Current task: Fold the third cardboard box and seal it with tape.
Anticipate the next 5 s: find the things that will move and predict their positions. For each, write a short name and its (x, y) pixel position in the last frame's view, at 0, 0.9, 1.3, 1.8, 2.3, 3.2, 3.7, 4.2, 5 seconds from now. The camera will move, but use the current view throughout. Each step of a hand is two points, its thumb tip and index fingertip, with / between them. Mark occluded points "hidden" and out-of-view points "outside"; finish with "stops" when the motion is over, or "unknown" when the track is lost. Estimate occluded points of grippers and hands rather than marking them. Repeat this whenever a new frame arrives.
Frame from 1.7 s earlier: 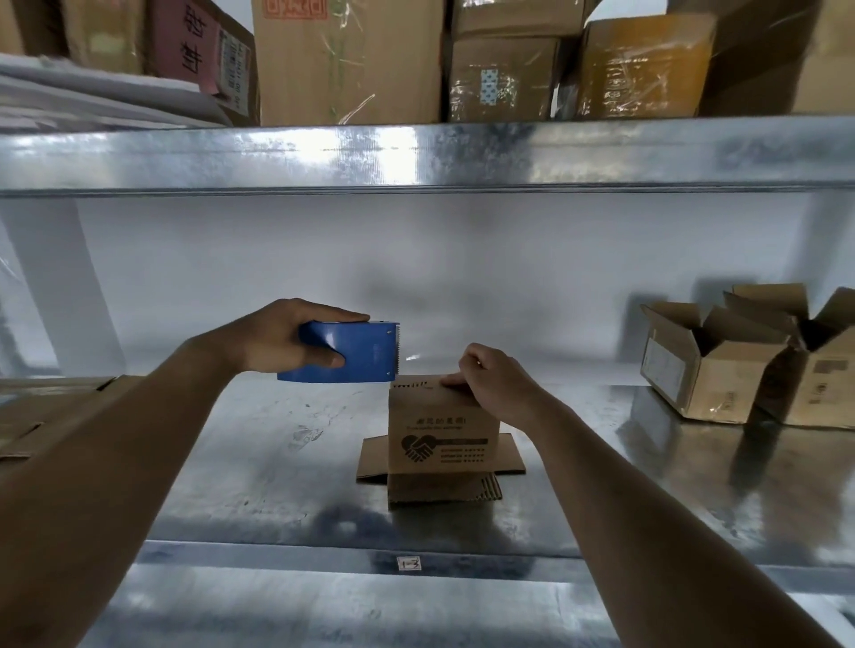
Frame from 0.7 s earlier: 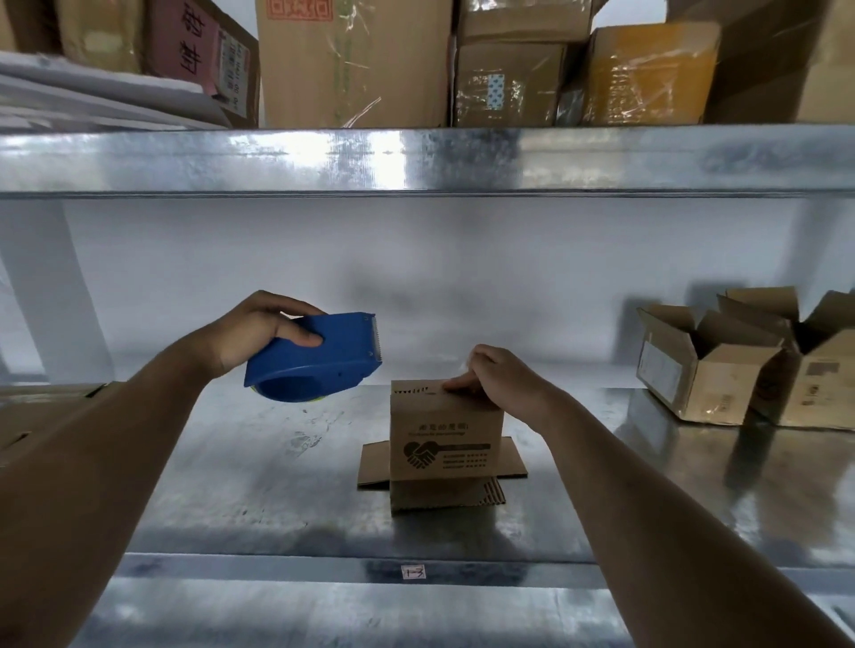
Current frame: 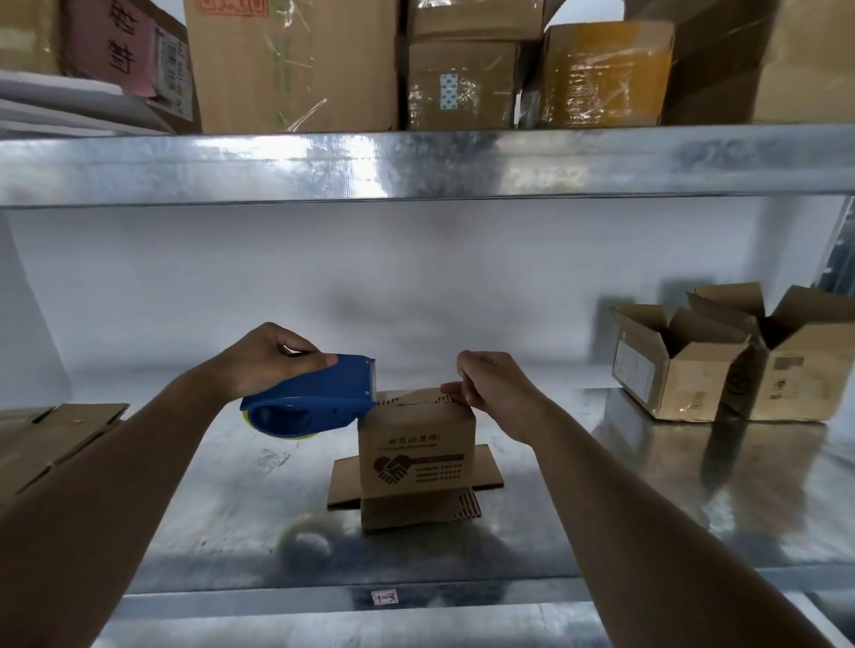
blue tape dispenser: (310, 398) (322, 395) (323, 400) (323, 399) (320, 400) (268, 432) (284, 437) (298, 437) (274, 419)
small printed cardboard box: (415, 456) (425, 452) (426, 451) (425, 451) (415, 457) (401, 458) (410, 457) (412, 453) (391, 452)
left hand: (335, 353)/(333, 366) (351, 355)/(348, 366) (351, 355)/(346, 369) (351, 355)/(346, 369) (351, 357)/(343, 370) (270, 409)/(298, 384) (305, 402)/(324, 388) (325, 404)/(334, 395) (266, 413)/(274, 384)
right hand: (466, 368)/(469, 383) (478, 400)/(479, 411) (470, 404)/(468, 426) (461, 402)/(465, 408) (398, 399)/(398, 372) (376, 397)/(390, 399) (349, 407)/(387, 401) (354, 418)/(386, 387) (390, 419)/(364, 402)

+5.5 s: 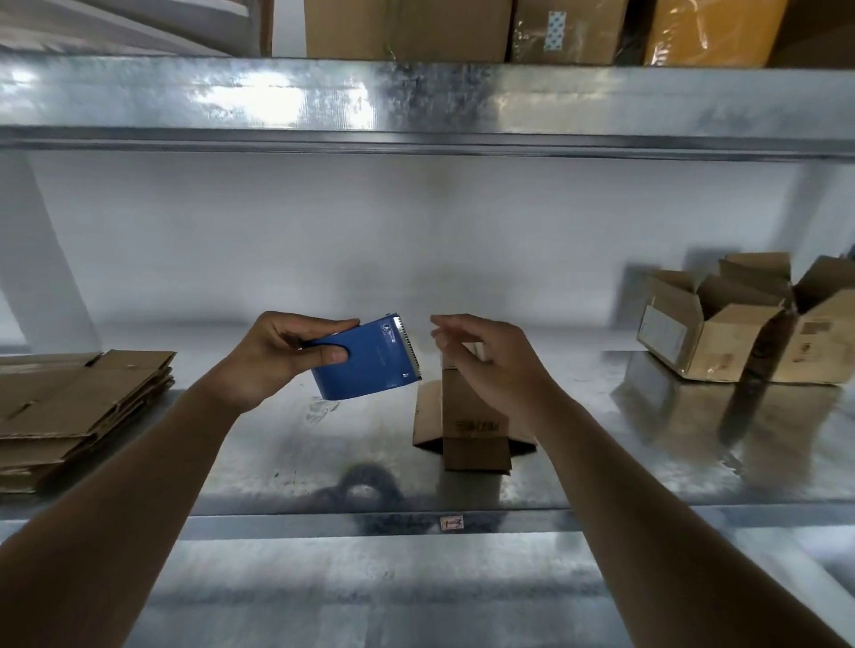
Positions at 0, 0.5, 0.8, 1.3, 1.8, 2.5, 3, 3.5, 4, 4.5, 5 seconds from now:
blue tape dispenser: (363, 358) (370, 356) (390, 347) (393, 343) (375, 348) (370, 372) (380, 377) (369, 374) (363, 367) (359, 373) (386, 362)
small printed cardboard box: (476, 409) (476, 409) (476, 409) (476, 409) (476, 409) (476, 409) (460, 383) (445, 380) stops
left hand: (341, 357)/(353, 321) (351, 346)/(369, 313) (377, 333)/(396, 304) (383, 326)/(406, 301) (365, 335)/(387, 307) (363, 360)/(385, 332) (378, 364)/(395, 345) (362, 361)/(379, 340) (357, 355)/(373, 334) (360, 357)/(371, 341) (382, 339)/(394, 324)
right hand: (443, 337)/(431, 320) (438, 336)/(437, 328) (489, 336)/(477, 339) (559, 351)/(528, 349) (567, 355)/(541, 353) (525, 382)/(523, 379) (503, 365)/(516, 350) (450, 367)/(442, 345) (435, 365)/(443, 349) (423, 353)/(444, 353) (424, 358)/(443, 333)

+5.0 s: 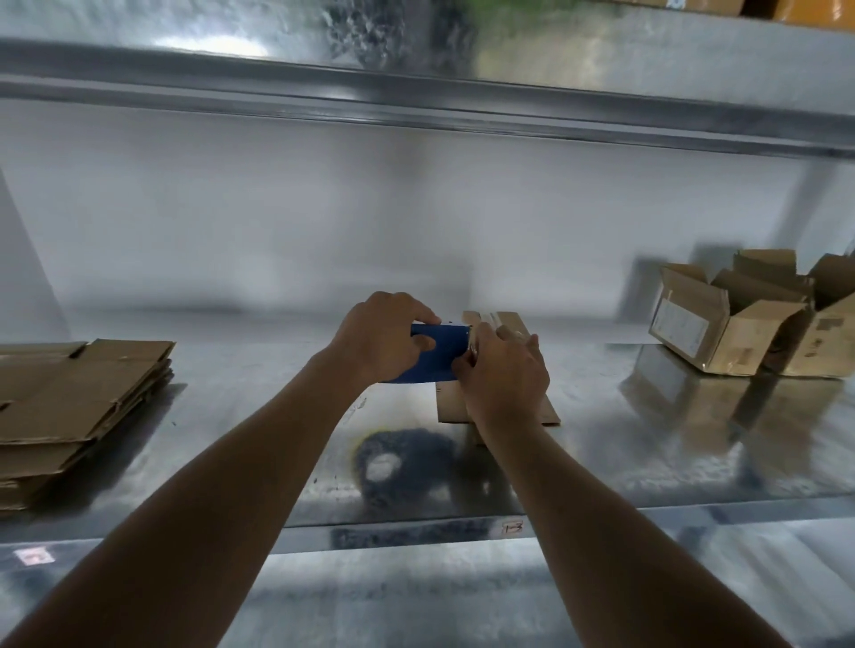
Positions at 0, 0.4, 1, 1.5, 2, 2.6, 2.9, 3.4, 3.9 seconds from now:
blue tape dispenser: (427, 355) (423, 347) (407, 342) (393, 349) (360, 353) (375, 356) (376, 354) (388, 362) (394, 332)
small printed cardboard box: (496, 377) (496, 373) (499, 376) (504, 386) (468, 379) stops
left hand: (425, 330)/(435, 314) (420, 319)/(427, 308) (401, 326)/(411, 306) (388, 335)/(403, 308) (351, 341)/(364, 315) (351, 350)/(368, 313) (352, 345)/(370, 311) (365, 353)/(388, 316) (383, 315)/(406, 286)
right hand: (464, 351)/(482, 325) (466, 349)/(485, 325) (494, 368)/(499, 341) (459, 365)/(504, 341) (464, 365)/(468, 351) (450, 342)/(433, 324) (456, 340)/(431, 318) (455, 349)/(454, 327) (497, 342)/(483, 345)

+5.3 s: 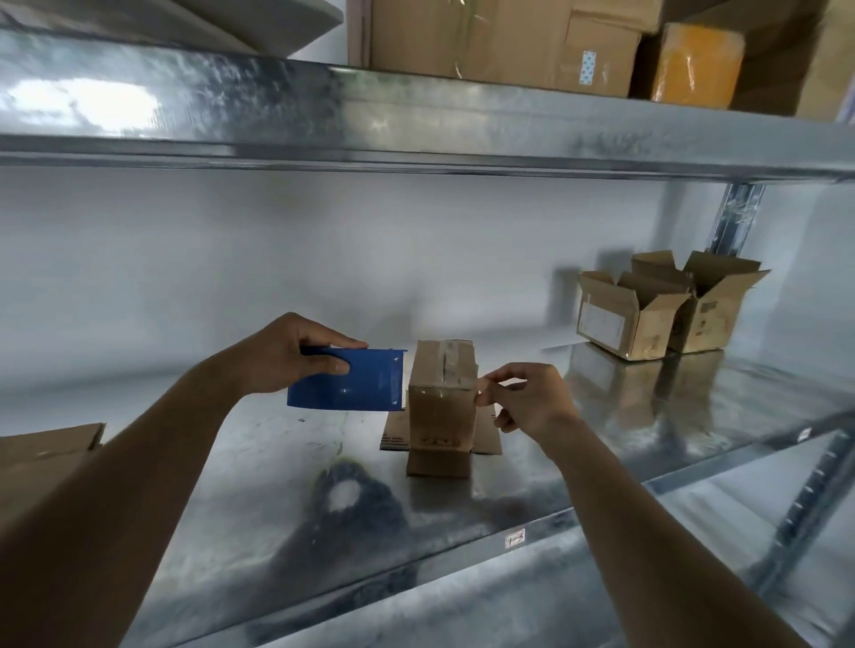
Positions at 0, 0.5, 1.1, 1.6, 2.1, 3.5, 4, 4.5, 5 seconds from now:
blue tape dispenser: (347, 379) (356, 381) (360, 376) (350, 385) (341, 386) (335, 409) (343, 414) (311, 430) (311, 430)
small printed cardboard box: (442, 405) (442, 405) (442, 399) (438, 399) (436, 400) (441, 401) (451, 408) (463, 407) (458, 407)
left hand: (347, 363)/(368, 341) (356, 364)/(377, 346) (358, 360)/(376, 341) (343, 369)/(359, 350) (339, 369)/(352, 350) (330, 392)/(335, 377) (347, 421)/(340, 383) (416, 380)/(412, 341) (425, 397)/(424, 369)
right hand: (481, 384)/(484, 387) (476, 384)/(477, 402) (463, 363)/(457, 348) (441, 382)/(433, 371) (404, 371)/(431, 361) (415, 379)/(436, 368) (421, 387)/(437, 379) (460, 382)/(445, 366) (463, 395)/(452, 374)

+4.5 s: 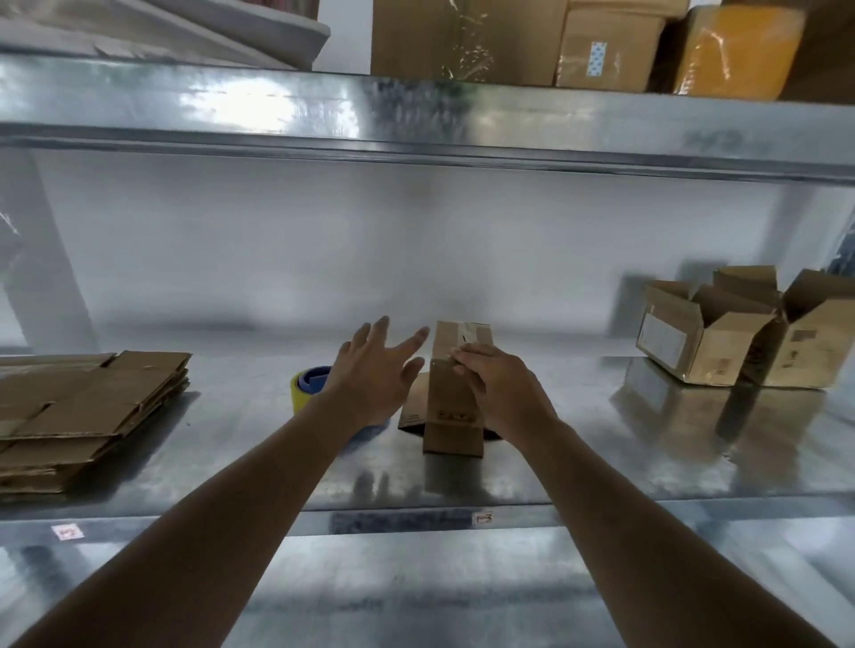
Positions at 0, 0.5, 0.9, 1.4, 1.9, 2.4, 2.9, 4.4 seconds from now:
small printed cardboard box: (457, 387) (458, 388) (456, 385) (460, 386) (463, 389) (469, 390) (468, 389) (508, 399)
left hand: (420, 355)/(425, 321) (430, 374)/(437, 350) (436, 372)/(440, 350) (435, 369)/(444, 350) (438, 368)/(449, 350) (455, 373)/(457, 353) (419, 373)/(436, 325) (452, 352)/(459, 334)
right hand: (460, 364)/(453, 349) (467, 379)/(462, 358) (491, 376)/(490, 347) (496, 381)/(494, 356) (483, 377)/(490, 368) (466, 367)/(472, 347) (437, 363)/(475, 361) (472, 369)/(492, 358)

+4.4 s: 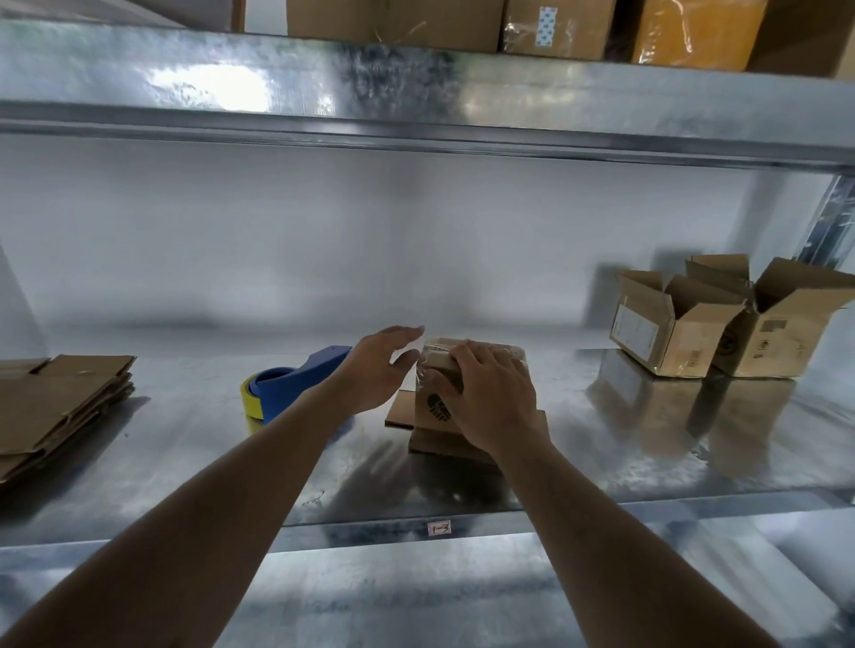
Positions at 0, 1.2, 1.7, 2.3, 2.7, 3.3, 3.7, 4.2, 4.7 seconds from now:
left hand: (413, 350)/(421, 330) (415, 382)/(430, 352) (415, 372)/(426, 355) (415, 386)/(438, 347) (414, 353)/(429, 331) (415, 363)/(429, 350) (414, 375)/(422, 361) (419, 383)/(432, 361) (416, 367)/(428, 355)
right hand: (429, 369)/(454, 356) (436, 373)/(452, 356) (425, 390)/(453, 356) (422, 383)/(451, 355) (424, 382)/(451, 357) (435, 373)/(457, 369) (446, 372)/(447, 371) (444, 382)/(437, 354) (438, 378)/(437, 352)

